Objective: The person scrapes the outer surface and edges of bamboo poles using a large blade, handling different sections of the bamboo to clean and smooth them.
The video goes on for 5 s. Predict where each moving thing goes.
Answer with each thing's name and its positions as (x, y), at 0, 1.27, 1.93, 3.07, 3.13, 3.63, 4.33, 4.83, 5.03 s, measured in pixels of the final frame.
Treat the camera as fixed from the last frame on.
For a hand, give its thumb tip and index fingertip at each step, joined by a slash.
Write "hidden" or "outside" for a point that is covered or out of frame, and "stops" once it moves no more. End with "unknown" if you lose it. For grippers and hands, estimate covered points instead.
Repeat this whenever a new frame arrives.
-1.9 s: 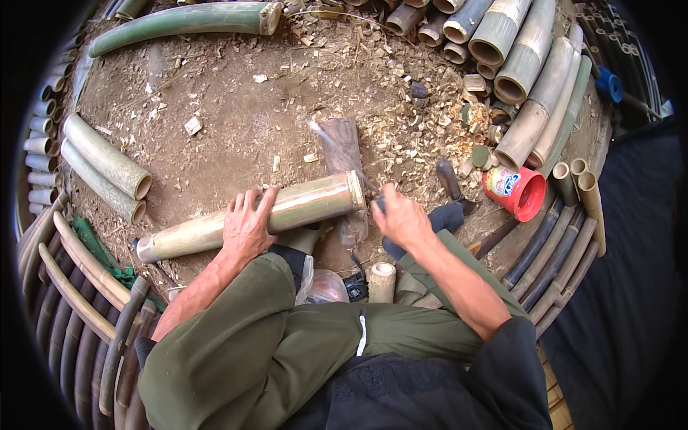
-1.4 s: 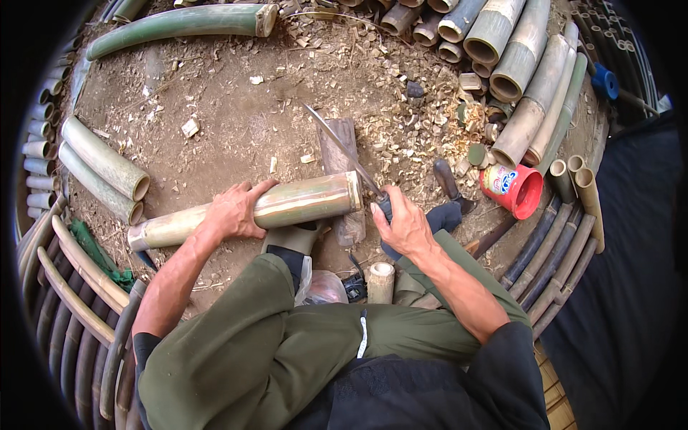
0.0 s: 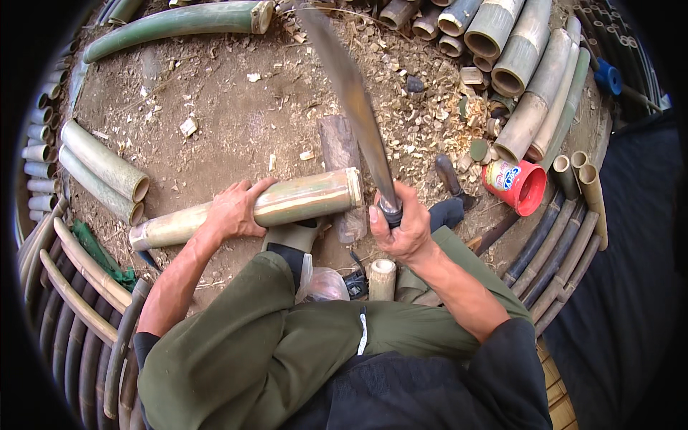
machete with dark handle: (360, 124) (347, 148) (346, 152) (435, 138) (441, 135) (391, 26) hidden (193, 205) (181, 255)
tan bamboo pole: (249, 210) (251, 209) (251, 210) (242, 210) (242, 209) (147, 161) (190, 146) (199, 113) (205, 104)
left hand: (262, 230)/(274, 180) (261, 232)/(265, 180) (262, 225)/(266, 180) (178, 249)/(163, 221) (180, 260)/(163, 229) (118, 283)/(92, 262) (166, 219)/(241, 190) (180, 201)/(237, 182) (169, 194)/(243, 179)
right hand: (368, 201)/(381, 184) (372, 203)/(383, 184) (370, 204)/(383, 190) (419, 172)/(429, 171) (427, 171)/(437, 171) (386, 89)/(400, 89) (496, 49)/(508, 22) (288, 191)/(286, 170) (274, 242)/(284, 223)

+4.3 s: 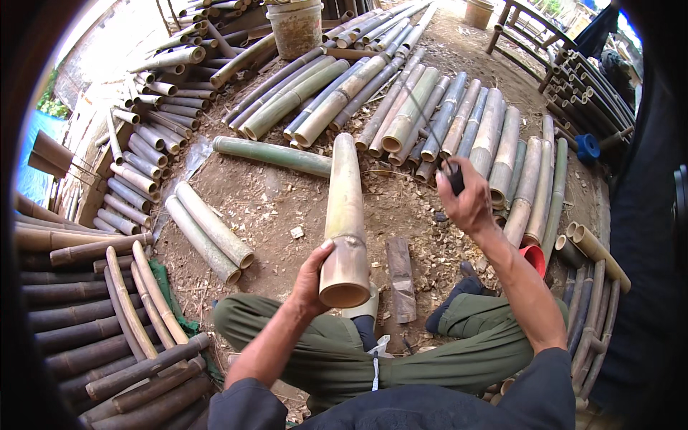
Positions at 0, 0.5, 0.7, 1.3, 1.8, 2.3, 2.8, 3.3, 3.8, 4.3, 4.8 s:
machete with dark handle: (432, 134) (323, 254) (314, 271) (330, 243) (325, 245) (302, 266) (300, 279) (309, 253) (324, 229) (333, 215) (340, 203)
tan bamboo pole: (345, 215) (342, 208) (342, 206) (334, 209) (329, 207) (327, 204) (326, 204) (326, 202) (328, 204) stops
left hand: (328, 239)/(357, 247) (319, 248)/(352, 247) (309, 246)/(353, 249) (310, 247)/(344, 247) (299, 242)/(336, 242) (298, 237)/(337, 238) (304, 247)/(338, 245) (298, 235)/(336, 235) (306, 240)/(336, 238) (304, 236)/(339, 235) (303, 235)/(342, 237)
right hand: (441, 175)/(448, 165) (378, 254)/(379, 242) (373, 269)/(379, 260) (368, 251)/(373, 244) (360, 249)/(367, 244) (356, 253)/(362, 248) (350, 265)/(358, 256) (347, 258)/(359, 252) (360, 246)/(370, 242) (367, 239)/(375, 236) (375, 236)/(380, 235)

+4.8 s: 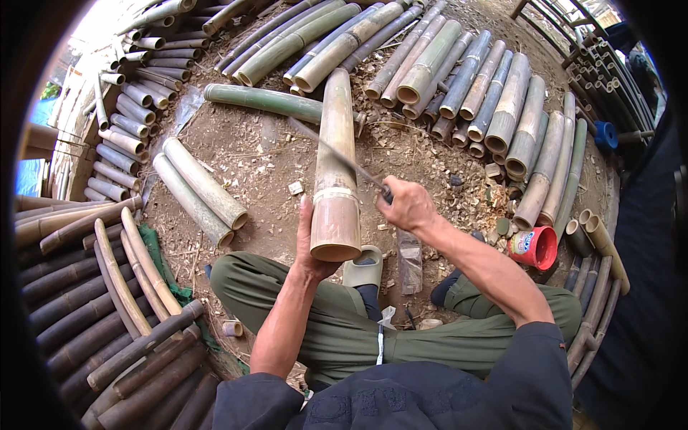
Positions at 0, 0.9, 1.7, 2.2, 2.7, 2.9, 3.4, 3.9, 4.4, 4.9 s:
machete with dark handle: (344, 159) (331, 199) (344, 167) (337, 182) (305, 247) (311, 230) (307, 224) (315, 199) (337, 167) (338, 158)
right hand: (383, 200)/(389, 199) (366, 224)/(372, 214) (378, 212)/(384, 206) (383, 210)/(384, 203) (374, 220)/(381, 216) (367, 231)/(378, 227) (365, 228)/(372, 221) (365, 228)/(369, 216) (379, 199)/(388, 197) (379, 201)/(385, 195)

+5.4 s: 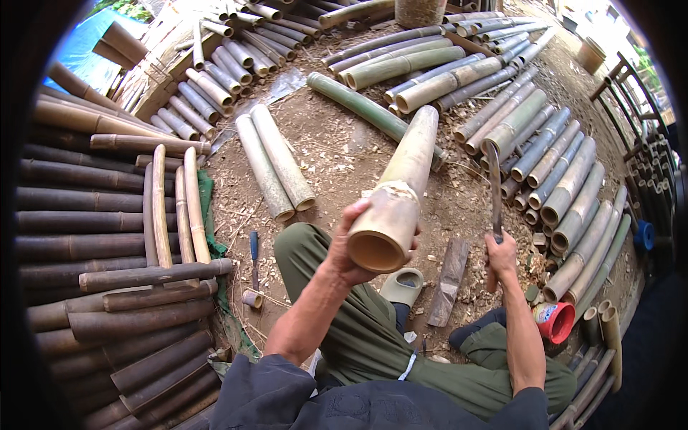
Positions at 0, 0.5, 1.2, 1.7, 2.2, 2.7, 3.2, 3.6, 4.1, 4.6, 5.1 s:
machete with dark handle: (496, 199) (494, 248) (495, 269) (482, 265) (465, 264) (462, 254) (468, 268) (475, 275) (466, 239) (450, 251) (473, 248)
tan bamboo pole: (402, 181) (313, 129) (305, 132) (301, 141) stops
green bamboo pole: (376, 115) (376, 115) (376, 115) (377, 122) (385, 151) (361, 244) (361, 250) (369, 261) (402, 269) stops
wooden chopping block: (448, 283) (448, 283) (448, 283) (448, 283) (453, 273) (447, 254) (453, 253) stops
left hand: (358, 193)/(411, 206) (269, 142)/(322, 153) (318, 185)/(314, 170) (404, 127)/(375, 137) (383, 150)/(383, 151) (368, 249)/(364, 255) (406, 290)/(407, 266) (356, 267)/(361, 246) (381, 292)/(381, 255) (376, 292)/(373, 262) (378, 292)/(378, 262)
right hand: (488, 234)/(489, 242) (487, 279)/(489, 283) (483, 296)/(485, 301) (466, 296)/(480, 291) (426, 310)/(458, 297) (449, 284)/(465, 282) (452, 303)/(460, 298) (455, 300)/(456, 299) (464, 279)/(476, 279) (457, 275)/(466, 290) (474, 279)/(482, 296)

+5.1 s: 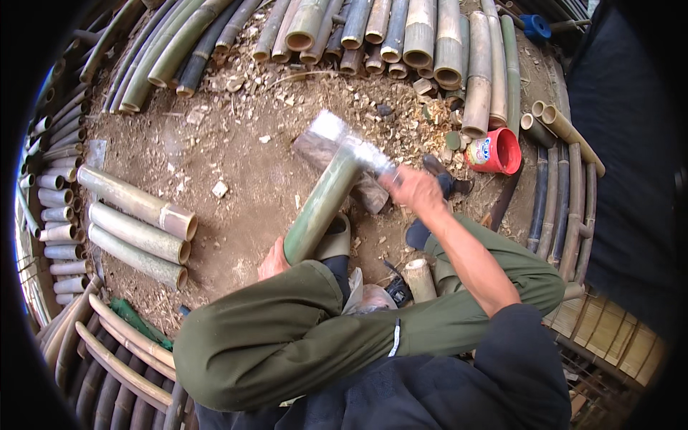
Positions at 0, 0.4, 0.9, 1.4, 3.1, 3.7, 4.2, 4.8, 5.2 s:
machete with dark handle: (358, 147) (387, 130) (336, 177) (339, 158) (332, 200) (337, 194) (383, 140) (392, 134) (420, 115)
green bamboo pole: (305, 231) (306, 229) (311, 227) (307, 227) (309, 224) (309, 224) (312, 222) (317, 217) (316, 215)
left hand: (306, 259)/(282, 234) (304, 260)/(284, 233) (307, 257)/(282, 228) (307, 259)/(283, 227) (306, 258)/(282, 225) (306, 256)/(286, 221) (305, 256)/(300, 220) (311, 255)/(288, 220) (308, 254)/(286, 221)
right hand: (382, 177)/(405, 183) (390, 164)/(405, 178) (366, 202)/(387, 197) (362, 190)/(384, 193) (365, 218)/(386, 203) (368, 211)/(389, 205) (399, 172)/(419, 180) (409, 164)/(428, 174) (426, 148)/(439, 165)

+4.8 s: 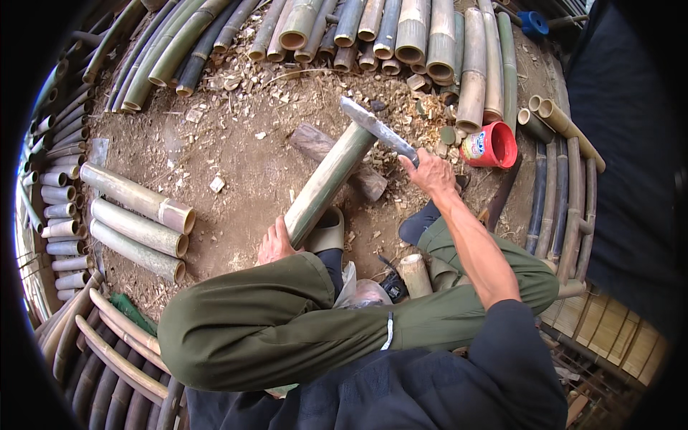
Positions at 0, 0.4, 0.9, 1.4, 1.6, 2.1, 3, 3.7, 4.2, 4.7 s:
machete with dark handle: (378, 129) (405, 109) (341, 187) (395, 106) (367, 128) (334, 177) (387, 117) (369, 123) (333, 175) (423, 100)
left hand: (302, 251)/(278, 218) (299, 250)/(276, 219) (294, 249)/(272, 217) (298, 248)/(279, 216) (293, 248)/(275, 214) (294, 246)/(270, 212) (290, 249)/(272, 213) (284, 250)/(268, 214) (290, 251)/(269, 217) (295, 247)/(274, 213)
right hand: (396, 158)/(417, 168) (412, 141)/(428, 158) (375, 195)/(397, 182) (396, 150)/(412, 160) (390, 158)/(410, 165) (367, 194)/(388, 185) (398, 150)/(412, 165) (392, 151)/(409, 168) (366, 188)/(388, 184) (426, 123)/(434, 148)

